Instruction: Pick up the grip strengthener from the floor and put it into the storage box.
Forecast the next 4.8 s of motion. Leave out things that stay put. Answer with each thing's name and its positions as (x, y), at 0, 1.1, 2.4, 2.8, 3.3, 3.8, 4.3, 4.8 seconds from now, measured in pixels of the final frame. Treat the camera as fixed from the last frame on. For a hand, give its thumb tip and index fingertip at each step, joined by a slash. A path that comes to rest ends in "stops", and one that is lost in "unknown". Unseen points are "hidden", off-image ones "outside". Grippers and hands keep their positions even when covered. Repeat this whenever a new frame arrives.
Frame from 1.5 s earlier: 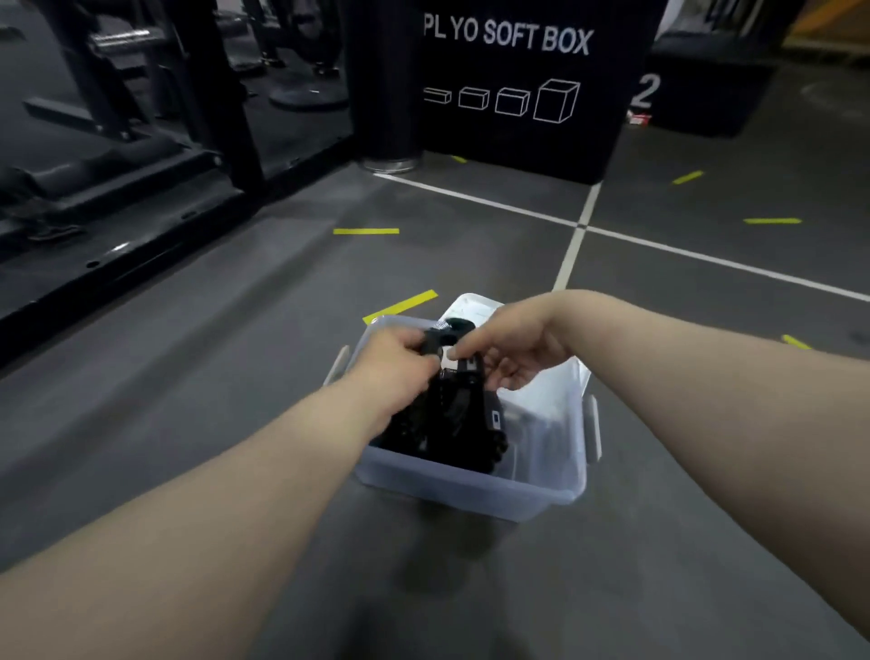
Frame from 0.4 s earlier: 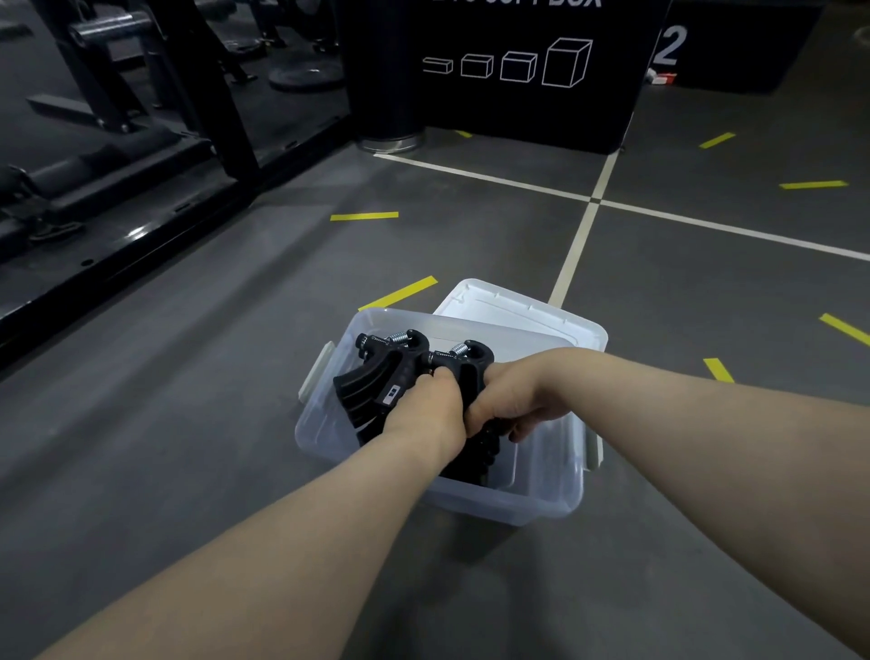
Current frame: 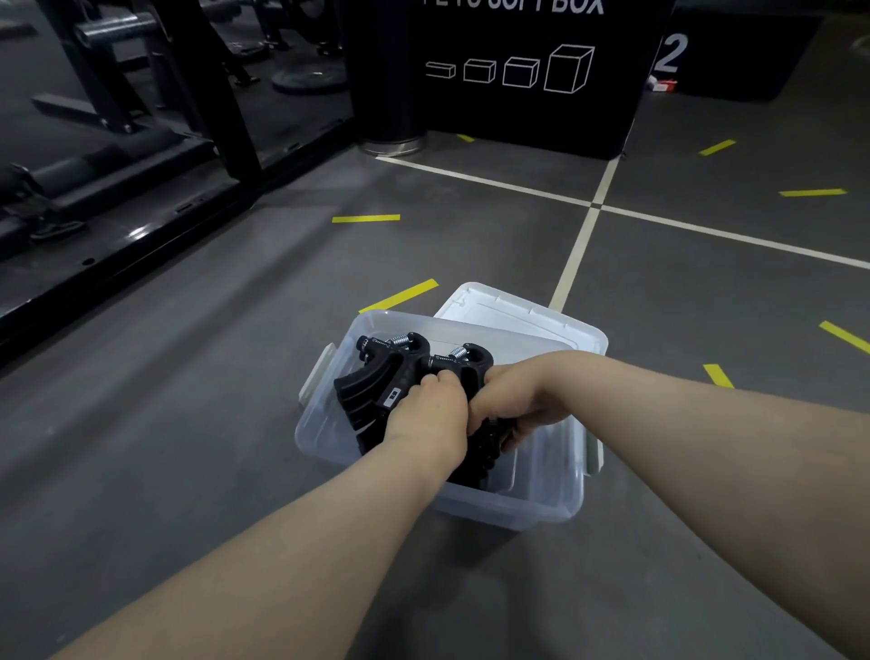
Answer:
left hand: (447, 421)/(447, 388) (365, 366)/(372, 345) outside outside outside outside outside outside
right hand: (470, 432)/(466, 432) (442, 333)/(446, 335) outside outside outside outside outside outside

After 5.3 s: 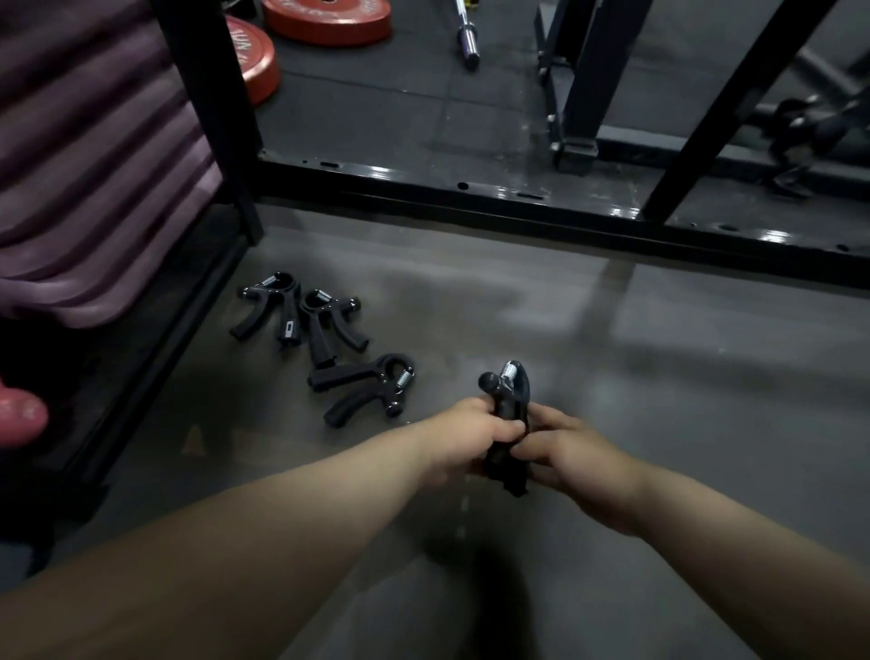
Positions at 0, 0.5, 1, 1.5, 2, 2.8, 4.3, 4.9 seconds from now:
black grip strengthener: (508, 419) (860, 491) outside outside outside outside hidden hidden
left hand: (523, 429)/(531, 421) (854, 486)/(853, 490) outside unknown
right hand: (518, 458)/(493, 415) outside unknown

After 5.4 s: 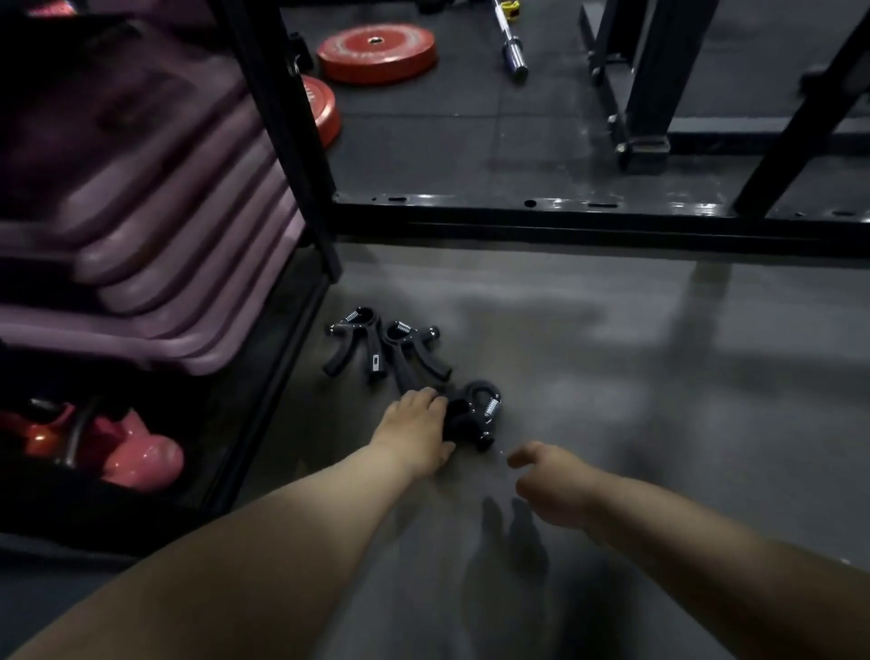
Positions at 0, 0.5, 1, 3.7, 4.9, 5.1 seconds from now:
black grip strengthener: (462, 415) (471, 410) (725, 453) hidden hidden hidden
left hand: (454, 441)/(444, 396) (485, 427)/(454, 416) (739, 470)/(700, 453) unknown
right hand: (531, 482)/(510, 460) (533, 476)/(525, 462) (710, 450)/(694, 460) unknown

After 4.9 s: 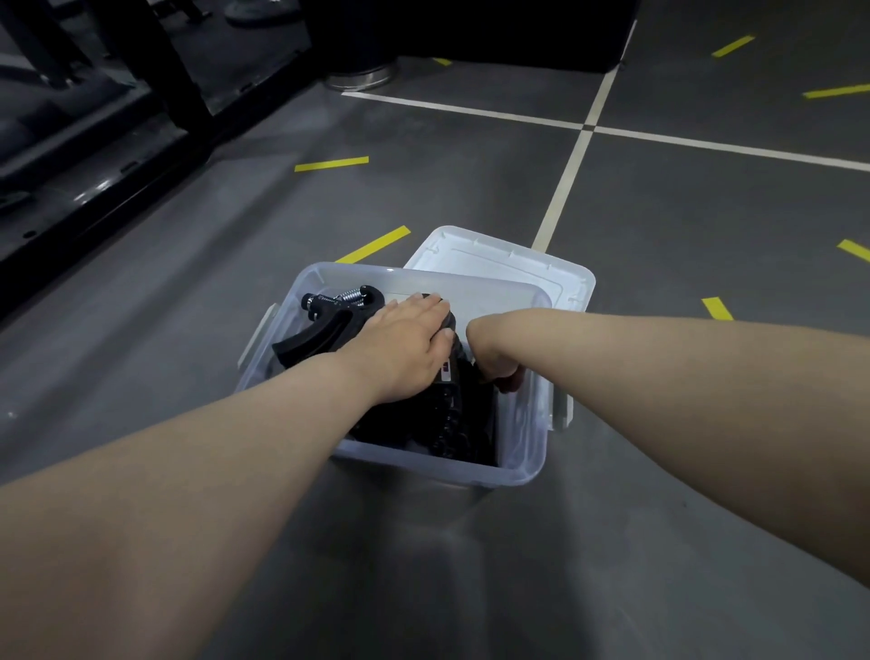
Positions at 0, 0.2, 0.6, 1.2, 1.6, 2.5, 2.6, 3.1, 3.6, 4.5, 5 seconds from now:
left hand: (446, 329)/(444, 297) (440, 330)/(439, 297) (335, 321)/(353, 299) outside outside outside outside outside outside outside outside
right hand: (483, 377)/(492, 375) (476, 378)/(477, 384) (469, 254)/(479, 267) outside/(19, 458) outside outside outside outside outside outside outside

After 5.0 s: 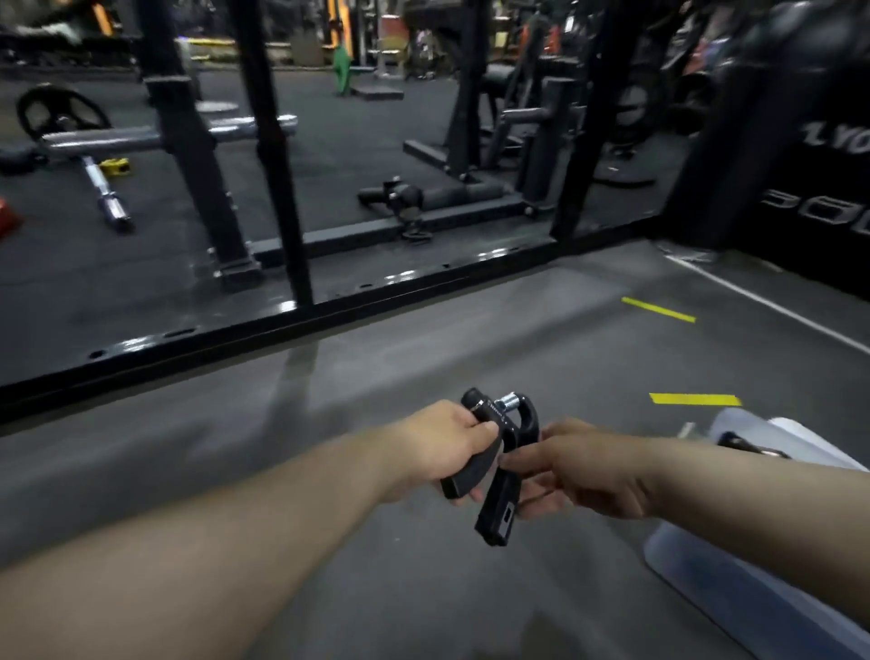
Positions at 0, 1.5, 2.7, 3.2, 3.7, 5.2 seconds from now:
black grip strengthener: (495, 456) outside outside outside outside outside
left hand: (495, 425)/(494, 459) outside outside outside (844, 477)/(854, 473) outside
right hand: (507, 471)/(500, 477) outside outside outside outside (11, 653)/(53, 621)

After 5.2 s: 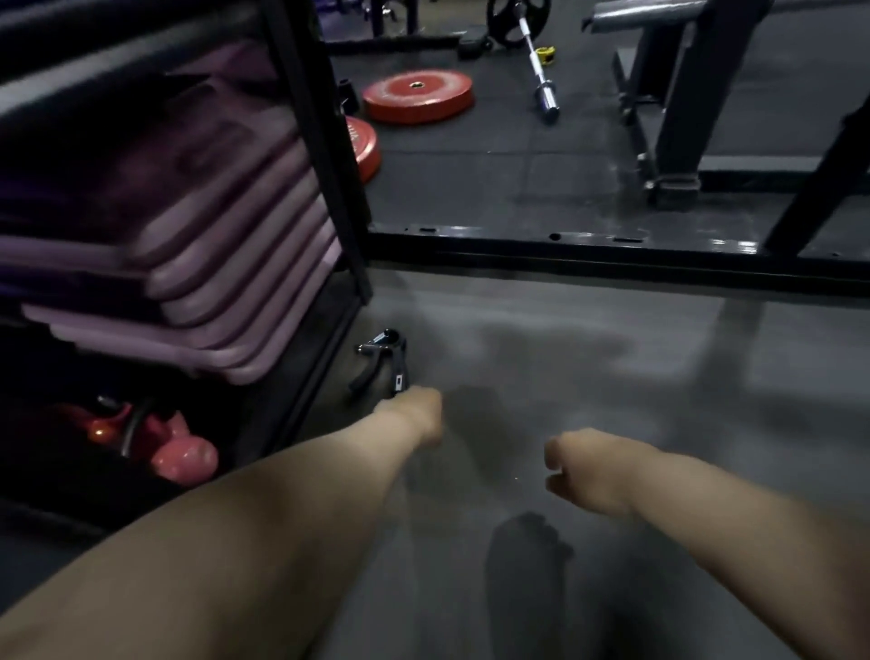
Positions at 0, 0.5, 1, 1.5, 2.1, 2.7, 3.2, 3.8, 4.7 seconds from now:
black grip strengthener: (381, 362) (382, 354) (397, 362) (642, 375) outside hidden hidden hidden hidden
left hand: (437, 422)/(435, 413) (408, 378)/(375, 366) (425, 390)/(371, 359) (669, 399)/(605, 359) outside unknown
right hand: (546, 471)/(554, 460) (499, 445)/(501, 443) (525, 439)/(523, 438) (634, 444)/(623, 423) outside unknown

